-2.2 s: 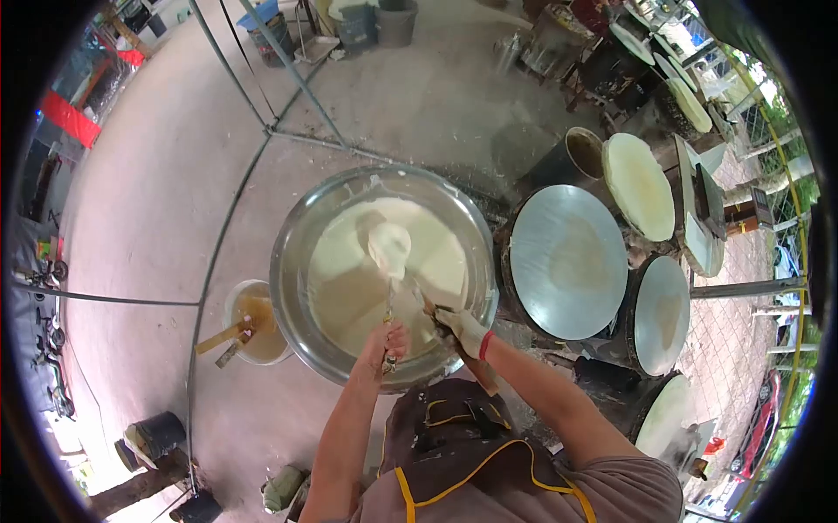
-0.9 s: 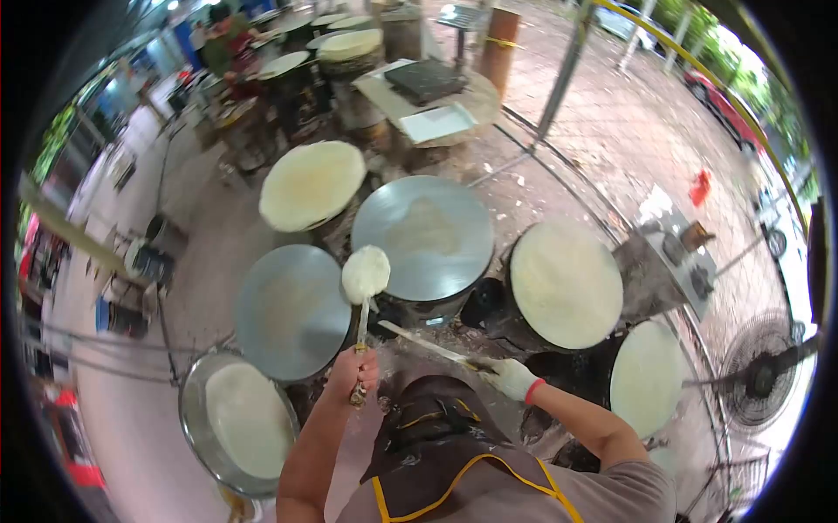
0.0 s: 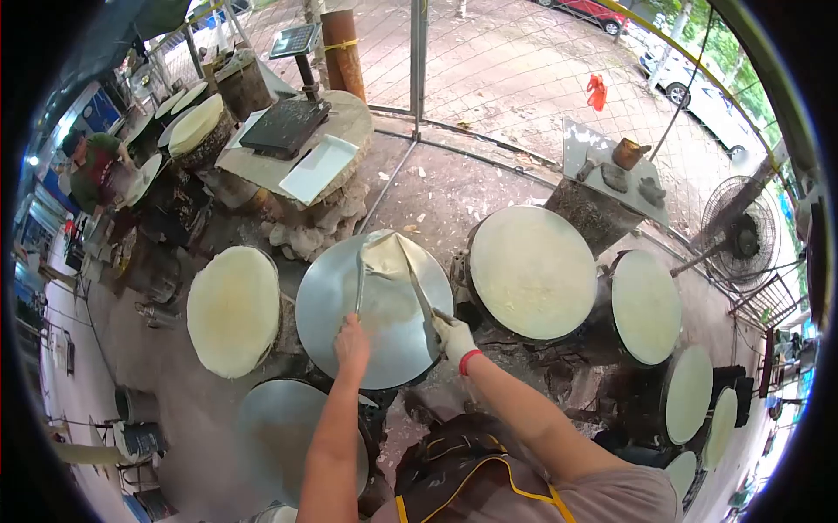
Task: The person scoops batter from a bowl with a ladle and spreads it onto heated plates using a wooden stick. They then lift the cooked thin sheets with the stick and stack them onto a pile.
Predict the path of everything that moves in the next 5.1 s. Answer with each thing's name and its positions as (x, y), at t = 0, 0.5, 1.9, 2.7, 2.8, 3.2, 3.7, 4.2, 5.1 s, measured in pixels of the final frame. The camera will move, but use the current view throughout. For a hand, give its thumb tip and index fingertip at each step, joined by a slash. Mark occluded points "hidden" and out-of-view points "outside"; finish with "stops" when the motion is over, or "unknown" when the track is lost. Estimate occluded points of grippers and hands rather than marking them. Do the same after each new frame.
long-handled metal ladle: (360, 288) (325, 297) (274, 365) (313, 408) (343, 408) (385, 413) (381, 420) (266, 492) outside
flat wooden spreading stick: (424, 303) (415, 323) (370, 308) (379, 312) (417, 319) (397, 320) (425, 321) (370, 424) (423, 400)
left hand: (361, 329)/(353, 322) (325, 343)/(315, 330) (306, 409)/(307, 403) (362, 440)/(354, 437) (390, 446)/(376, 442) (433, 453)/(415, 450) (421, 461)/(403, 454) outside outside
right hand: (436, 322)/(436, 320) (417, 328)/(420, 320) (383, 312)/(381, 313) (397, 303)/(398, 309) (444, 305)/(440, 314) (415, 309)/(414, 313) (433, 324)/(430, 323) (367, 428)/(365, 421) (418, 408)/(422, 400)

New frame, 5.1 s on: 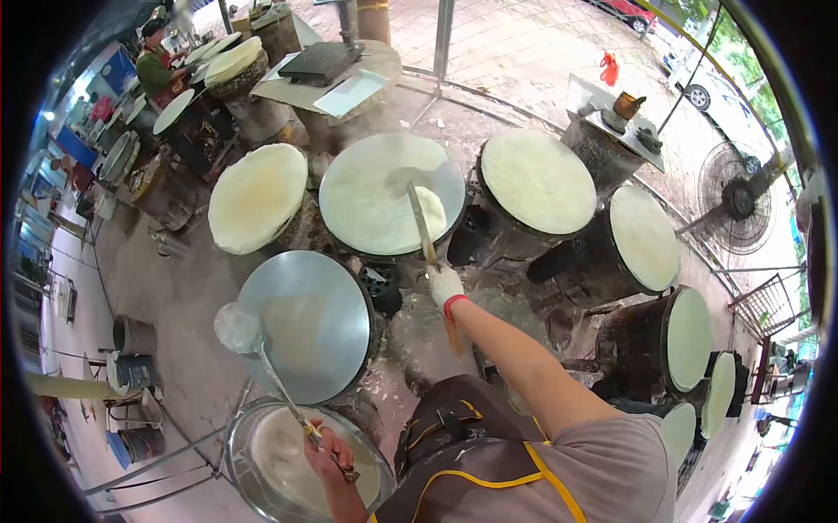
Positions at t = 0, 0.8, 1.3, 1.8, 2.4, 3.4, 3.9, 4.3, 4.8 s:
long-handled metal ladle: (279, 386) (411, 277) (401, 283) (395, 267) (417, 278) (412, 262) (298, 319) (294, 314) (257, 328)
flat wooden spreading stick: (432, 261) (468, 237) (454, 199) (465, 192) (444, 170) (445, 243) (406, 261) (353, 305) (318, 325)
left hand: (325, 433)/(317, 420) (461, 328)/(448, 318) (433, 329)/(425, 319) (419, 312)/(417, 302) (431, 302)/(437, 306) (425, 293)/(433, 293) (361, 356)/(357, 357) (323, 351)/(310, 347) (278, 370)/(267, 362)
right hand: (427, 266)/(431, 266) (480, 246)/(478, 245) (457, 207)/(451, 199) (473, 206)/(470, 204) (453, 183)/(448, 184) (459, 244)/(449, 237) (422, 271)/(411, 263) (371, 321)/(369, 308) (320, 333)/(324, 329)

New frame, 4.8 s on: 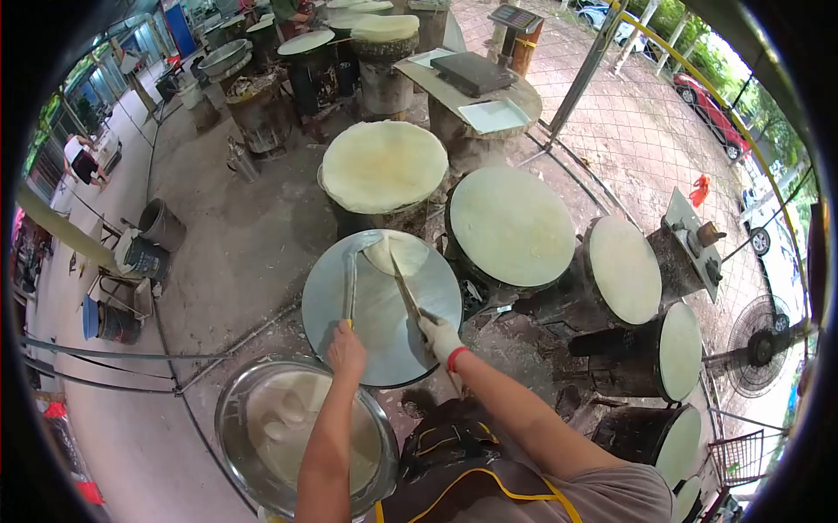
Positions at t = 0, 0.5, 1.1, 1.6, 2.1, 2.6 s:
long-handled metal ladle: (351, 290) (323, 306) (307, 346) (312, 376) (305, 421) (347, 467)
flat wooden spreading stick: (419, 315) (422, 310) (397, 307) (385, 300) (406, 323) (430, 284)
left hand: (354, 339)/(345, 327) (321, 361)/(308, 331) (300, 404)/(293, 375) (328, 429)/(310, 411) (348, 438)/(341, 432) (386, 474)/(377, 470)
right hand: (421, 323)/(420, 321) (423, 314)/(418, 313) (409, 316)/(408, 311) (399, 306)/(395, 305) (430, 318)/(423, 321) (435, 285)/(430, 287)

